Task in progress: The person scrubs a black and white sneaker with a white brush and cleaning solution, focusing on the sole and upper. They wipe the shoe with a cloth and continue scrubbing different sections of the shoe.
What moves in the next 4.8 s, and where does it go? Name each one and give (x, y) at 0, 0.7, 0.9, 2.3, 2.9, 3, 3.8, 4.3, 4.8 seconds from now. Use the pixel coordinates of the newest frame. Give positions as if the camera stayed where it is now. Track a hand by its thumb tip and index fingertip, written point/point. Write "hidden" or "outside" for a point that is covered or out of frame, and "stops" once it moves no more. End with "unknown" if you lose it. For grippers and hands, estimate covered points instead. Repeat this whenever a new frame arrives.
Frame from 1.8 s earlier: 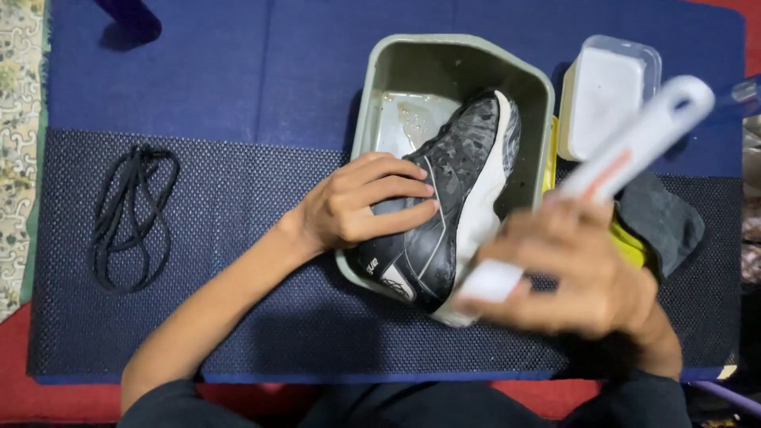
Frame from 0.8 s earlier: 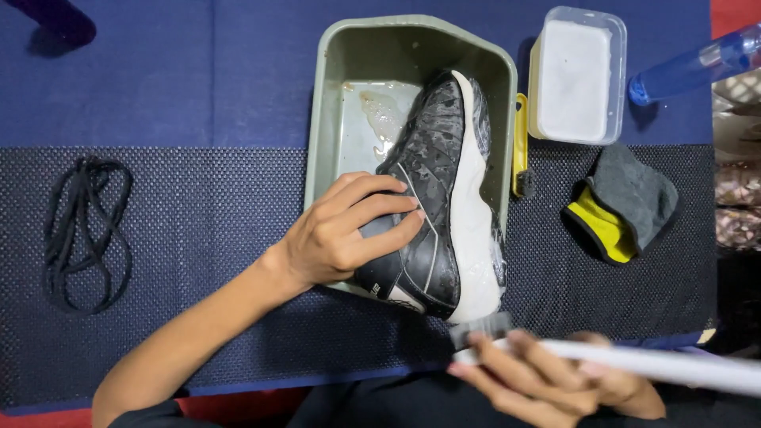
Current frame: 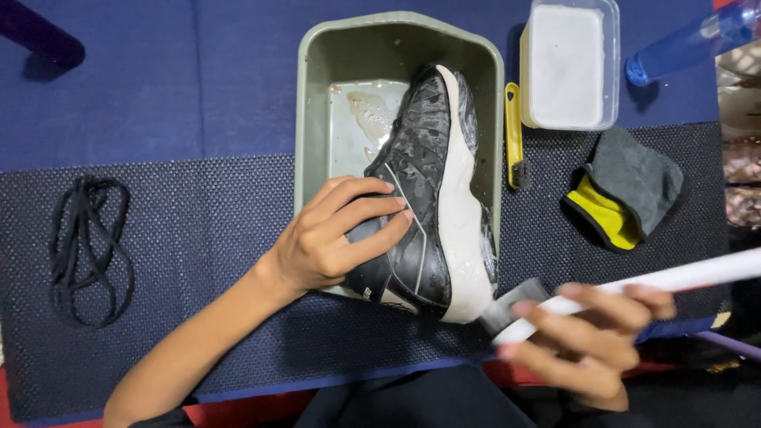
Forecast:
white long-handled brush: (624, 294) (576, 222) (554, 197) (599, 170) (581, 221) (611, 202) (580, 353) (569, 284) (564, 303)
left hand: (399, 217)/(405, 219) (391, 226)/(402, 222) (392, 235)/(408, 224) (399, 221)/(405, 222) (396, 221)/(413, 215) (399, 221)/(416, 218) (398, 215)/(423, 221) (410, 214)/(428, 225) (409, 211)/(427, 227)
right hand: (528, 357)/(501, 348) (502, 254)/(509, 293) (520, 272)/(499, 258) (500, 261)/(485, 255) (476, 364)/(449, 357) (486, 314)/(457, 316) (478, 365)/(470, 360) (517, 327)/(516, 344) (508, 348)/(506, 356)

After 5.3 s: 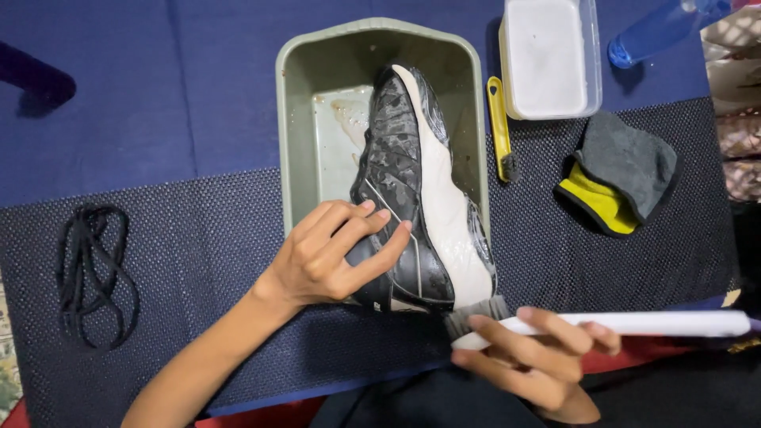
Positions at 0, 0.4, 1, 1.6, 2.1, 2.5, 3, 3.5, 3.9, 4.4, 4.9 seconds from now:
black and white sneaker: (416, 196) (414, 199) (406, 202) (398, 209) (399, 204) stops
white long-handled brush: (594, 326) (615, 305) (588, 192) (492, 46) (473, 21) (467, 26) (471, 26) outside outside (504, 25) (517, 21)
left hand: (381, 214)/(408, 228) (376, 215)/(409, 231) (385, 226)/(405, 233) (382, 227)/(390, 230) (380, 225)/(393, 227) stops
right hand: (491, 361)/(456, 356) (496, 311)/(475, 333) (521, 296)/(469, 264) (442, 142)/(451, 143) (438, 125)/(430, 124) (440, 137)/(439, 140) (441, 135)/(435, 135) (430, 89)/(422, 69) (435, 93)/(420, 70) (451, 105)/(441, 88) (440, 102)/(437, 90)

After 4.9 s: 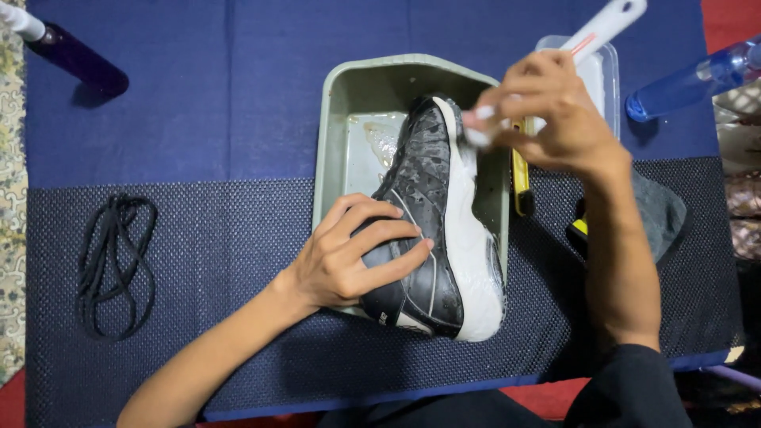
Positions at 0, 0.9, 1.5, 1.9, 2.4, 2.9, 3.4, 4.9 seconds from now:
black and white sneaker: (433, 224) (434, 225) (435, 224) (434, 222) (434, 223) (435, 223) (437, 224) (467, 229)
white long-handled brush: (553, 71) (536, 94) (531, 64) (537, 58) (535, 57) (538, 95) (514, 132) (651, 335)
left hand: (415, 241)/(428, 244) (417, 243)/(429, 246) (417, 242)/(429, 246) (416, 240)/(427, 243) (417, 241)/(428, 244) (416, 241)/(428, 244) (416, 244)/(429, 246) (415, 256)/(452, 241)
right hand: (472, 134)/(471, 124) (481, 161)/(476, 164) (474, 130)/(468, 139) (461, 130)/(465, 123) (472, 136)/(457, 112) (464, 170)/(460, 173) (469, 224)/(448, 205) (557, 356)/(534, 364)

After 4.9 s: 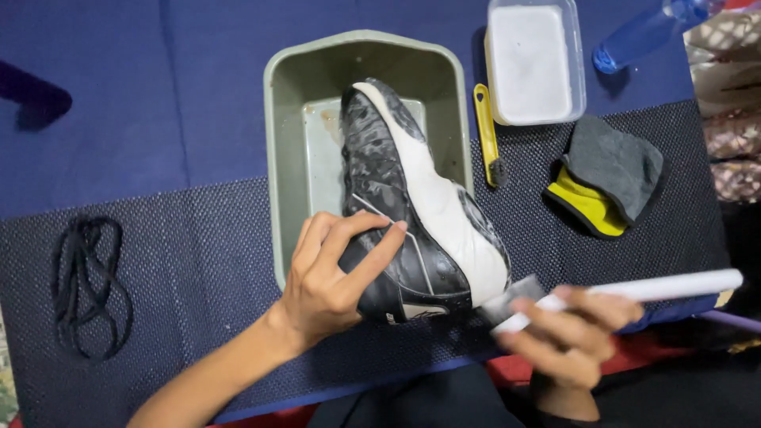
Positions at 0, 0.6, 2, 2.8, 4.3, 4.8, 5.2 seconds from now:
black and white sneaker: (413, 212) (426, 213) (425, 215) (417, 217) (364, 215) stops
white long-handled brush: (612, 296) (575, 275) (577, 295) (593, 225) (577, 113) (579, 114) (578, 104)
left hand: (363, 246)/(399, 226) (409, 265)/(409, 223) (409, 266)/(408, 226) (403, 269)/(404, 233) (341, 256)/(345, 221) stops
right hand: (522, 328)/(502, 339) (522, 278)/(530, 320) (520, 341)/(521, 349) (545, 235)/(571, 223) (582, 132)/(560, 80) (589, 108)/(565, 93) (574, 104)/(539, 79)

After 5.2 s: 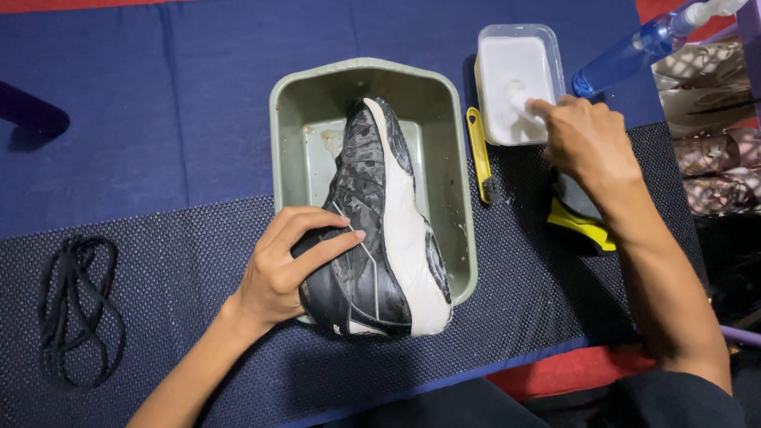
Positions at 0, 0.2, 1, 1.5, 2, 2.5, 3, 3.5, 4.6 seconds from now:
white long-handled brush: (568, 124) (571, 124) (564, 123) (561, 117) (582, 90) (569, 104) (592, 66) (619, 59) (596, 69)
left hand: (353, 271)/(356, 234) (354, 270)/(357, 233) (353, 266)/(358, 234) (353, 271)/(359, 236) (356, 273)/(358, 234) (347, 266)/(357, 233) (347, 267)/(358, 234) (346, 264)/(358, 233) (343, 259)/(354, 233)
right hand: (565, 124)/(531, 101) (576, 124)/(541, 101) (554, 132)/(542, 102) (551, 123)/(538, 100) (581, 108)/(572, 71) (560, 117)/(558, 88) (586, 102)/(600, 62) (604, 96)/(638, 52) (578, 91)/(583, 63)

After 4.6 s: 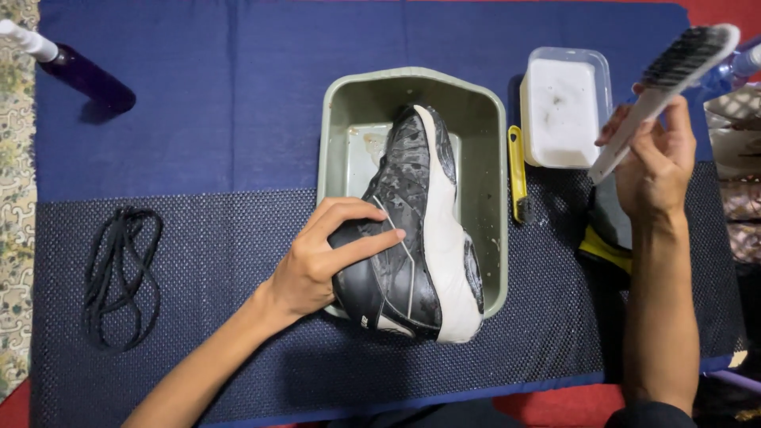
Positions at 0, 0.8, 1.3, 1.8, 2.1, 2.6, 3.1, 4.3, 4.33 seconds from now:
white long-handled brush: (656, 100) (507, 85) (512, 95) (516, 87) (513, 70) (467, 68) (470, 60) (474, 67) (470, 76)
left hand: (383, 258)/(398, 234) (378, 247)/(383, 226) stops
right hand: (634, 120)/(642, 92) (475, 121)/(444, 123) (488, 146)/(451, 154) (504, 129)/(460, 144) (454, 139)/(449, 122) (434, 137)/(416, 133) (440, 133)/(427, 128) (453, 152)/(440, 145) (454, 158)/(440, 152)

